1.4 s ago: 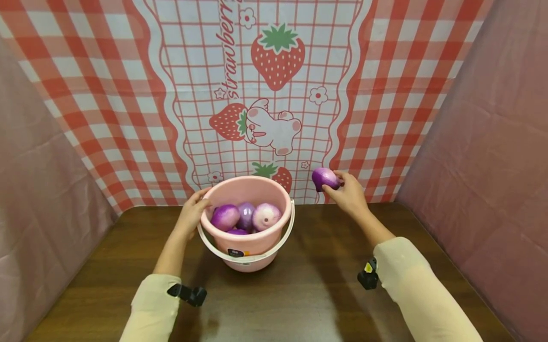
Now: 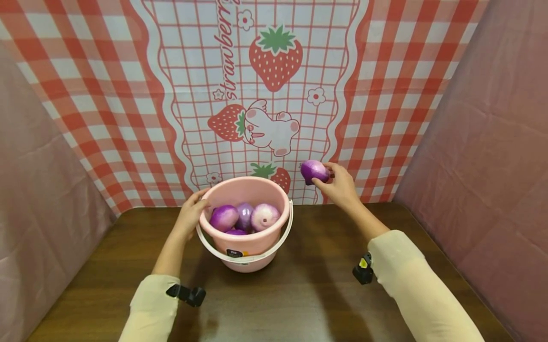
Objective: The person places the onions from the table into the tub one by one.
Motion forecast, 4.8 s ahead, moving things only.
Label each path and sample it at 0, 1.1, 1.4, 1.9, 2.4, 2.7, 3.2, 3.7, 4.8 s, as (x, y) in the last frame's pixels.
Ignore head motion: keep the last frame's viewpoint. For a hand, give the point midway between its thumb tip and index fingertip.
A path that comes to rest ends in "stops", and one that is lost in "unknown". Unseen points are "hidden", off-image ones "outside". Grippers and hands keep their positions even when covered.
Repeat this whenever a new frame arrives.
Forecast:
purple onion: (314, 172) (301, 168) (297, 169) (290, 170) (284, 169) (280, 171) (270, 174) (264, 177) (253, 182)
right hand: (323, 172) (310, 168) (306, 169) (299, 169) (292, 169) (289, 170) (279, 174) (273, 176) (262, 181)

